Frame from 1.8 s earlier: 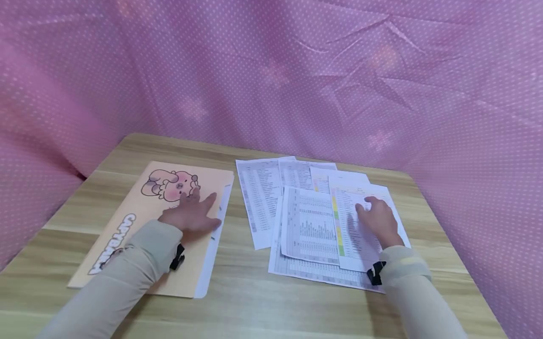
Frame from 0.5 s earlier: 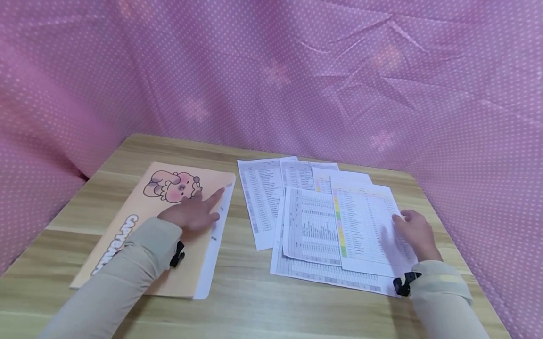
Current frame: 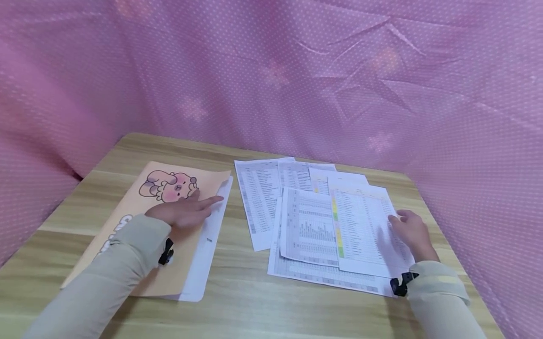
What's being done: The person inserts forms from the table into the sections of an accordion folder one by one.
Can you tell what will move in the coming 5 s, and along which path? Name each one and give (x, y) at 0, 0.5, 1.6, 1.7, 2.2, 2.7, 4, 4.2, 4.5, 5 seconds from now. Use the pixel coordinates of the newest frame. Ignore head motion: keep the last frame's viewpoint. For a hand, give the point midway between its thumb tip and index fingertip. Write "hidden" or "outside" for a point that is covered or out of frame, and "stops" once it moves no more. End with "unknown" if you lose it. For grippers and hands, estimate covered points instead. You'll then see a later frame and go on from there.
printed form with yellow and green stripe: (367, 231) (369, 230) (370, 229) (370, 229) (369, 228) (369, 227) (360, 199) (357, 196) (347, 195) (319, 200)
left hand: (216, 198) (212, 208) (204, 203) (203, 203) (200, 201) (200, 201) (186, 188) (185, 186) (185, 184) (182, 180)
right hand: (391, 214) (393, 220) (395, 233) (395, 234) (395, 235) (396, 236) (395, 207) (389, 206) (378, 205) (350, 210)

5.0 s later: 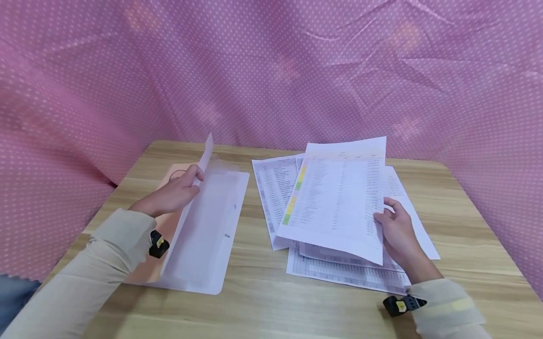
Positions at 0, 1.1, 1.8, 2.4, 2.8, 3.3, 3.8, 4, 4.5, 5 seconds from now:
peach capybara accordion folder: (185, 224) (180, 224) (179, 222) (177, 222) (173, 223) stops
printed form with yellow and green stripe: (338, 196) (296, 200) (269, 196) (250, 203) (234, 209) (234, 206) (228, 206) (224, 208) (218, 208) (212, 208)
right hand: (373, 205) (332, 200) (306, 195) (287, 199) (270, 201) (270, 199) (262, 199) (257, 199) (245, 200) (238, 201)

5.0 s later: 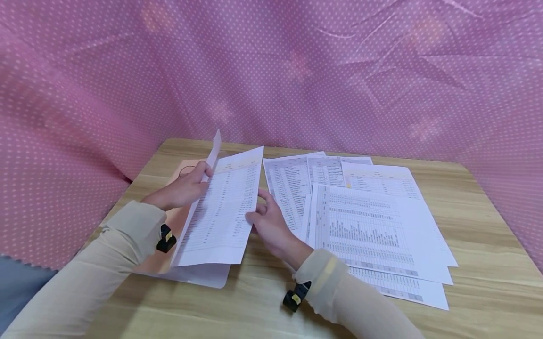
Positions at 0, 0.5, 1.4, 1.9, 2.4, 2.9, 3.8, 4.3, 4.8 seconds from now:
printed form with yellow and green stripe: (220, 207) (224, 209) (224, 208) (218, 210) (216, 212) (218, 212) (208, 210) stops
right hand: (246, 201) (253, 204) (251, 210) (250, 201) (236, 211) (236, 212) (224, 210) (216, 208) (216, 210)

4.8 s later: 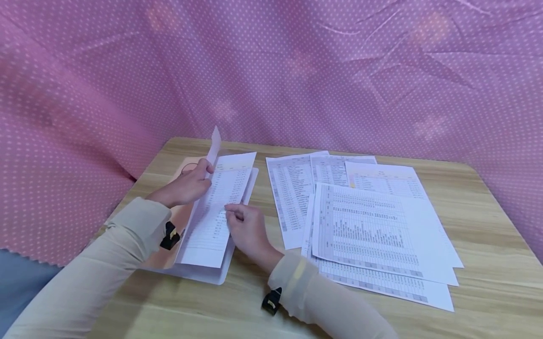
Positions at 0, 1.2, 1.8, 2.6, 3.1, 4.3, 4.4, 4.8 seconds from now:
right hand: (221, 209) (212, 208) (207, 210) (257, 207) (321, 201) (360, 201) stops

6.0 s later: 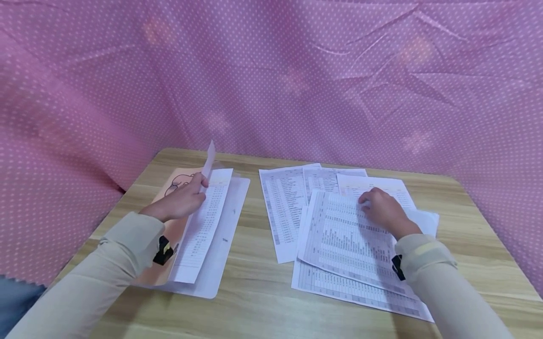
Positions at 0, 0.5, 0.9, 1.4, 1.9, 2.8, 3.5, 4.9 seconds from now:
printed form with gray table: (365, 241) (349, 234) (337, 224) (324, 225) (305, 220) (288, 218) (273, 228) (268, 228)
right hand: (357, 206) (360, 201) (356, 198) (345, 206) (328, 211) (316, 205) (301, 209) (298, 208)

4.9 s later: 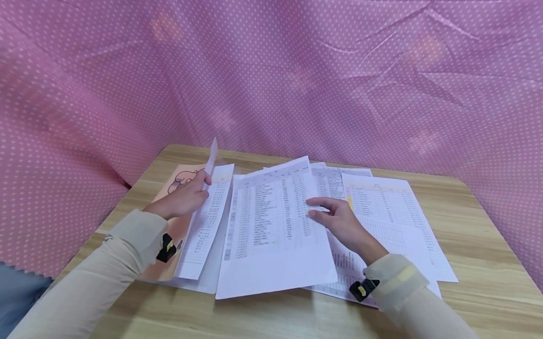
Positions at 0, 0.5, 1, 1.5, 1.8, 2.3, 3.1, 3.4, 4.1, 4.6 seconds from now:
printed form with gray table: (273, 227) (268, 223) (266, 221) (282, 223) (283, 226) (272, 223) (262, 221) (257, 221) (247, 221) (241, 221)
right hand: (303, 207) (297, 204) (294, 203) (309, 203) (310, 206) (300, 202) (289, 201) (285, 202) (274, 204) (269, 204)

